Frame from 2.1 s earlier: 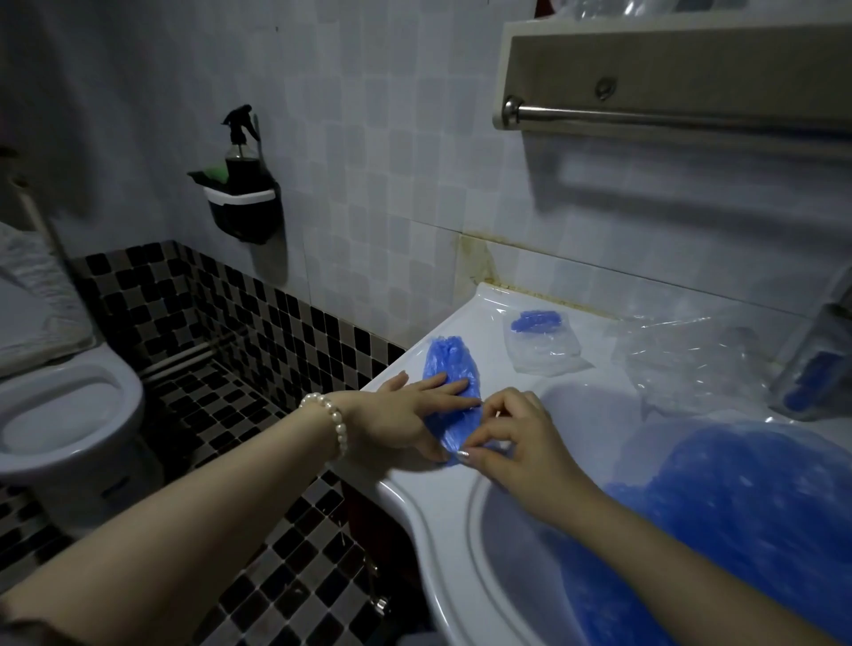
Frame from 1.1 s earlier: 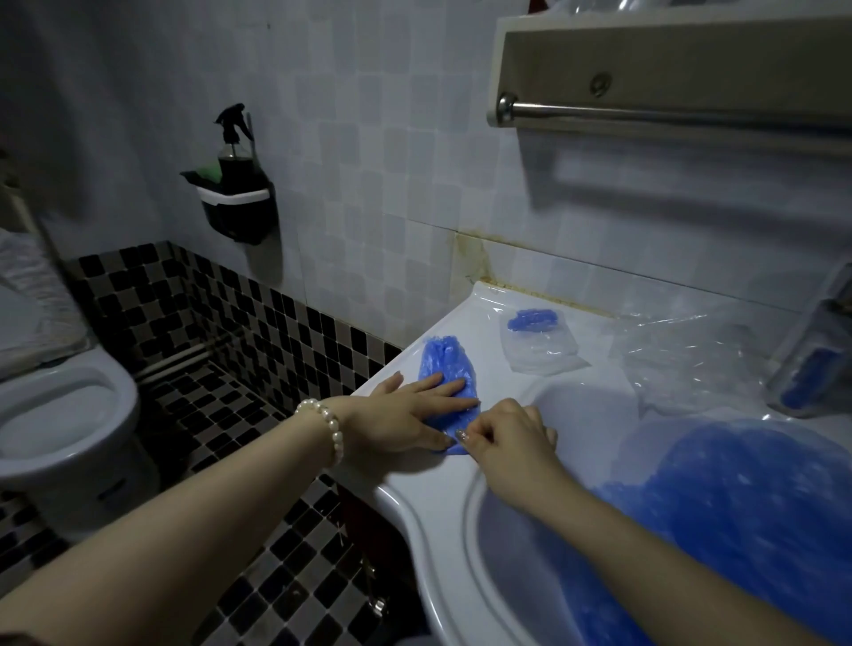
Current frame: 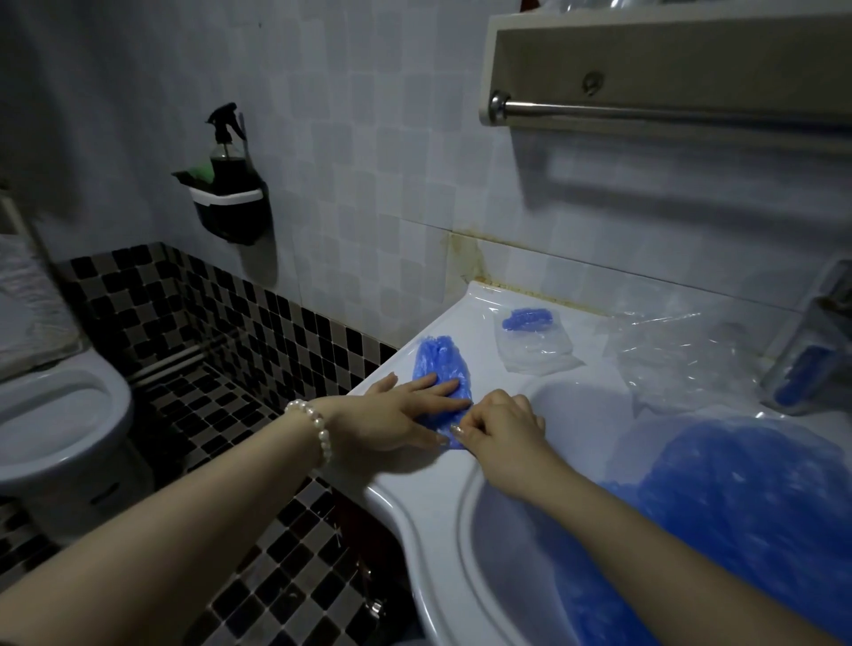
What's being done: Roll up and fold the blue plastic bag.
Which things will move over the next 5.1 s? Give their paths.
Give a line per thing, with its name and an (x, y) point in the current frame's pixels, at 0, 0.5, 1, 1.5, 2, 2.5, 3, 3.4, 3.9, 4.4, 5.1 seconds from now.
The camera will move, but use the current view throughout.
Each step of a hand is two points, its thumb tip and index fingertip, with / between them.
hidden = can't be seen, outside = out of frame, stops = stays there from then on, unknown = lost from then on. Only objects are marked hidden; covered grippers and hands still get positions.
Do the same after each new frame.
left hand: (449, 435)/(475, 399) (445, 434)/(477, 395) (448, 448)/(433, 433) (444, 424)/(436, 435) (447, 426)/(439, 430) (463, 436)/(450, 421) (447, 421)/(438, 428) (443, 428)/(437, 421) (439, 429)/(453, 403) (447, 439)/(440, 424) (444, 428)/(440, 427)
right hand: (459, 417)/(466, 442) (454, 432)/(456, 436) (460, 414)/(477, 444) (455, 436)/(456, 433) (455, 414)/(459, 420) (465, 402)/(472, 425) (449, 426)/(451, 421) (460, 406)/(472, 423) (449, 411)/(462, 422) (459, 425)/(479, 432) (470, 405)/(481, 424)

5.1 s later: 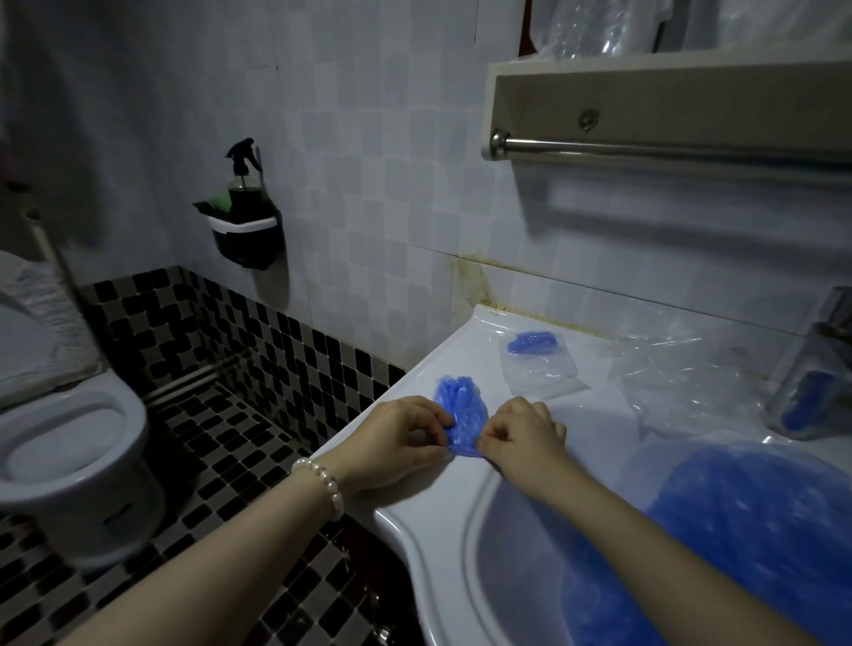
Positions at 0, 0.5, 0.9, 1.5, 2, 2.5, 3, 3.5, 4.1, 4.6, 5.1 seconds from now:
small folded blue plastic bag: (461, 416) (460, 412) (461, 411) (460, 420) (463, 420) (456, 420) (455, 425) (455, 429) (459, 434) (460, 437) (489, 398)
left hand: (450, 452)/(445, 451) (447, 447)/(448, 439) (451, 439)/(449, 436) (463, 454)/(452, 445) (455, 427)/(443, 425) (452, 419)/(442, 428) (449, 417)/(441, 426) (452, 422)/(446, 421) (450, 417)/(440, 424) (457, 439)/(448, 434) (490, 400)/(482, 413)
right hand: (476, 429)/(486, 448) (467, 418)/(472, 433) (457, 434)/(466, 434) (468, 431)/(483, 449) (467, 424)/(473, 440) (460, 436)/(468, 434) (461, 443)/(471, 441) (457, 443)/(468, 438) (454, 441)/(461, 436) (450, 436)/(467, 434) (500, 368)/(498, 397)

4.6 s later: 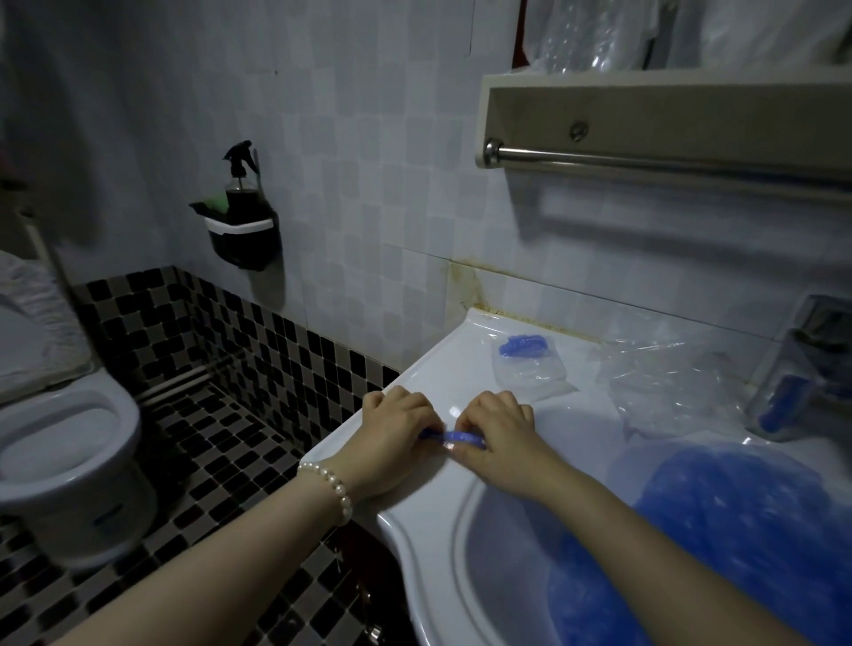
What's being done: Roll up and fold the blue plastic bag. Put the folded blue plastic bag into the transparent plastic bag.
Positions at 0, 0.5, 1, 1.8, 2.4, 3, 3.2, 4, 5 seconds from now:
small folded blue plastic bag: (451, 437) (479, 398) (510, 393) (615, 359) (557, 395) (490, 411) (486, 416) (491, 400) (472, 412)
small transparent bag with blue contents: (530, 366) (530, 366) (530, 366) (530, 366) (515, 367) (471, 387) (476, 393) (461, 404) (454, 395)
left hand: (448, 438)/(440, 433) (480, 401)/(473, 412) (504, 391)/(498, 407) (538, 398)/(537, 385) (510, 381)/(513, 382) (461, 376)/(485, 358) (456, 399)/(482, 359) (496, 450)/(521, 420) (440, 390)/(465, 392)
right hand: (442, 435)/(458, 434) (490, 369)/(488, 397) (498, 378)/(501, 398) (621, 352)/(622, 365) (561, 384)/(557, 393) (488, 392)/(478, 388) (488, 389)/(488, 392) (496, 421)/(481, 405) (487, 410)/(481, 413)

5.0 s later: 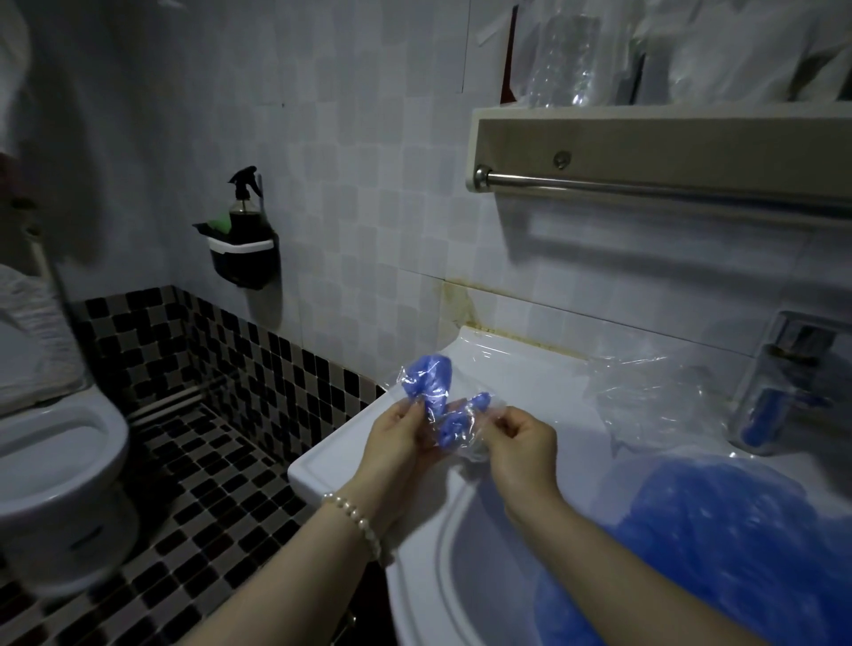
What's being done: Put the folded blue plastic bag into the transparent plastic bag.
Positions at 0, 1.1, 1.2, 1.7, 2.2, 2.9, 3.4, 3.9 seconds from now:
small folded blue plastic bag: (461, 421) (479, 434) (480, 434) (470, 429) (459, 421) (460, 414) (461, 387) (521, 389)
small transparent bag with blue contents: (443, 406) (474, 436) (474, 437) (468, 427) (465, 427) (455, 424) (460, 401) (521, 402)
left hand: (429, 399)/(454, 400) (466, 455)/(468, 405) (480, 453)/(469, 414) (454, 434)/(464, 421) (450, 410)/(461, 408) (435, 404)/(457, 403) (438, 373)/(480, 380) (479, 408)/(481, 399)
right hand: (475, 420)/(469, 422) (486, 394)/(486, 418) (480, 395)/(480, 417) (476, 409)/(486, 424) (468, 438)/(468, 419) (480, 447)/(475, 444) (507, 415)/(509, 396) (561, 444)/(569, 442)

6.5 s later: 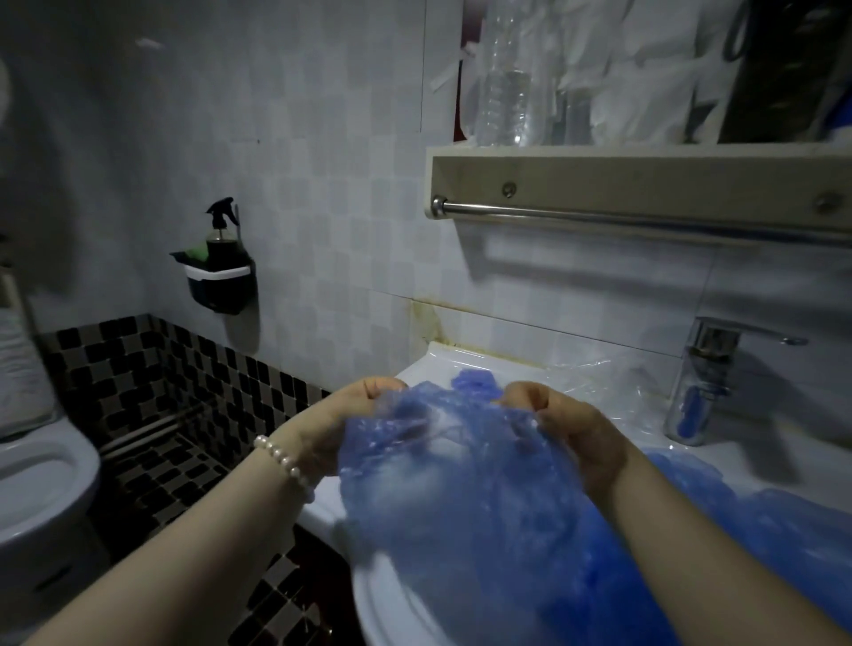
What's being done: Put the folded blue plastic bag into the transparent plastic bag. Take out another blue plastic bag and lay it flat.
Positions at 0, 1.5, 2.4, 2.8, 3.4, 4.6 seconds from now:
loose blue plastic bag: (463, 499) (376, 400) (382, 417) (380, 418) (384, 416) (392, 433)
left hand: (400, 449)/(417, 433) (347, 481)/(324, 499) (321, 500)/(329, 489) (352, 471)/(351, 467) (320, 480)/(329, 470) (339, 455)/(341, 450)
right hand: (499, 409)/(501, 424) (417, 448)/(419, 417) (426, 449)/(431, 453) (440, 437)/(433, 431) (458, 425)/(462, 433) (442, 437)/(434, 433)

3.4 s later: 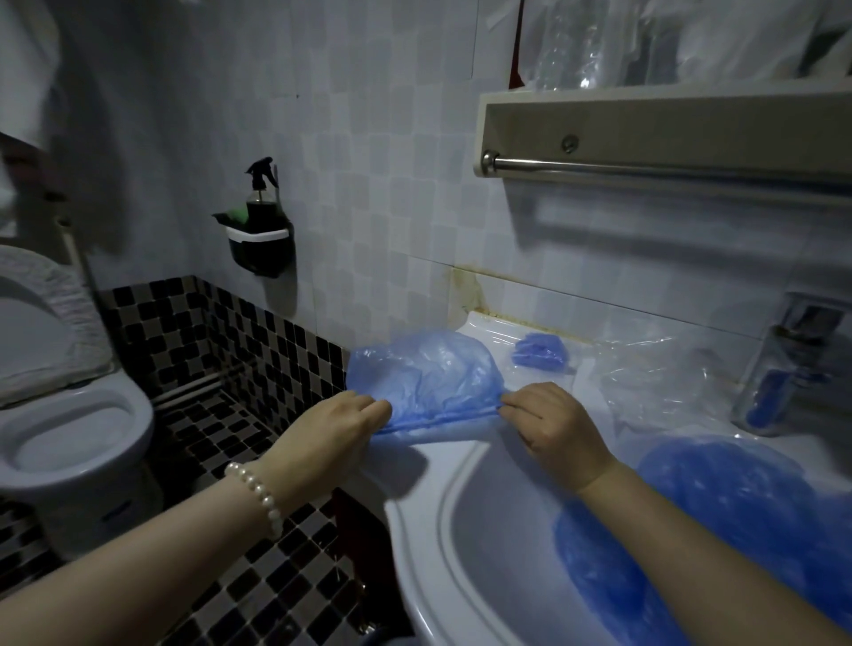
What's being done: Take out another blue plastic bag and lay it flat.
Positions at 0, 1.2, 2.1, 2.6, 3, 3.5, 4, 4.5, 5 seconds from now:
loose blue plastic bag: (426, 384) (433, 401) (426, 407) (431, 412) (431, 404) (428, 404) (433, 412) (429, 414) (424, 428)
left hand: (359, 444)/(369, 435) (377, 420)/(380, 416) (366, 430)/(385, 407) (379, 398)/(388, 405) (413, 394)/(412, 403) (423, 417)/(415, 369) (421, 423)/(414, 382) (431, 425)/(417, 387) (352, 404)/(350, 411)
right hand: (504, 398)/(506, 407) (484, 409)/(475, 404) (478, 406)/(473, 377) (485, 367)/(473, 362) (451, 365)/(438, 348) (427, 383)/(439, 352) (424, 393)/(440, 365) (420, 400)/(437, 364) (449, 351)/(442, 345)

